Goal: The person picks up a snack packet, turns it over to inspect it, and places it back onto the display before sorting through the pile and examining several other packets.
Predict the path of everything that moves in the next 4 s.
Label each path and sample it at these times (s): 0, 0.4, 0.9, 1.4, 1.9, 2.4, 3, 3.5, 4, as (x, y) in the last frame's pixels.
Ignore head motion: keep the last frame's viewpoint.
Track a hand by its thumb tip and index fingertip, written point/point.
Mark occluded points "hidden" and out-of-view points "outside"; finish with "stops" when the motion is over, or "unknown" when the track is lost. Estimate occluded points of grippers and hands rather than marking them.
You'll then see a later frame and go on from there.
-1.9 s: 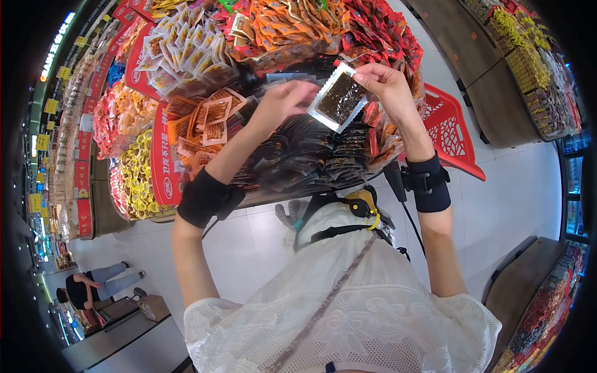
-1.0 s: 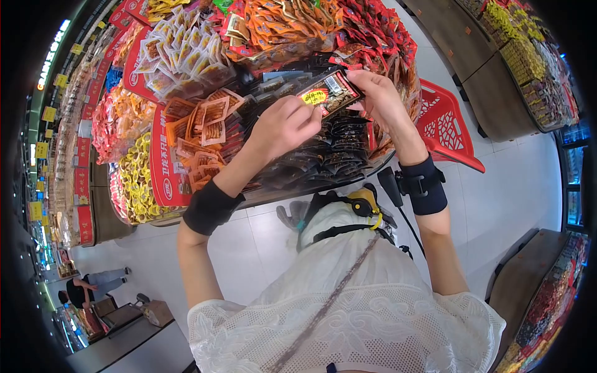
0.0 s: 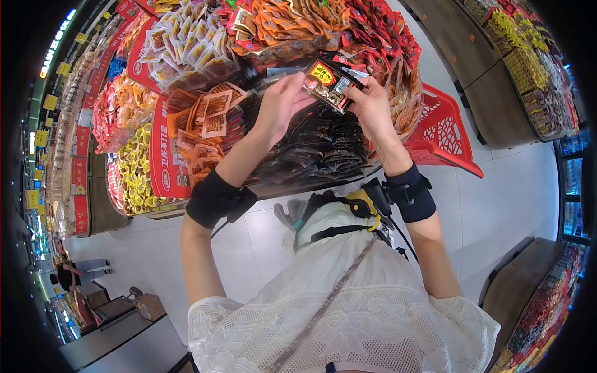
black snack packet with yellow label: (330, 85) (322, 96) (326, 102) (324, 104) (322, 104) (322, 102) (322, 103) (324, 103) (329, 90)
left hand: (302, 78)/(309, 75) (308, 88)/(308, 80) (310, 88)/(314, 85) (310, 88)/(314, 87) (307, 87)/(312, 86) (308, 85)/(313, 84) (308, 87)/(312, 86) (310, 90)/(312, 87) (313, 99)/(312, 89)
right hand: (344, 87)/(350, 82) (334, 104)/(335, 95) (337, 102)/(335, 95) (334, 102)/(332, 93) (332, 101)/(333, 99) (332, 98)/(332, 95) (332, 100)/(332, 96) (332, 100)/(333, 95) (342, 86)/(343, 72)

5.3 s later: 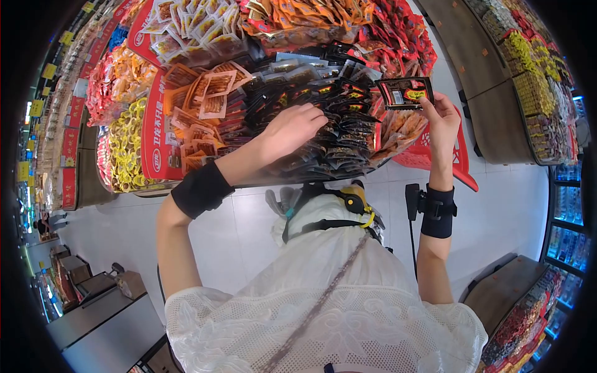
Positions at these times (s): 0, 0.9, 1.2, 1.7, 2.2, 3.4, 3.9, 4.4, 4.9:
black snack packet with yellow label: (405, 93) (403, 93) (404, 94) (411, 107) hidden (291, 67) (262, 78) (264, 93) (273, 91)
left hand: (314, 130)/(324, 121) (320, 121)/(329, 109) (323, 115)/(328, 106) (357, 131)/(365, 121) (359, 112)/(366, 101) (267, 106)/(267, 95) (285, 125)/(279, 98) unknown
right hand: (424, 97)/(425, 90) (421, 98)/(422, 91) (423, 98)/(422, 92) (430, 113)/(430, 107) unknown

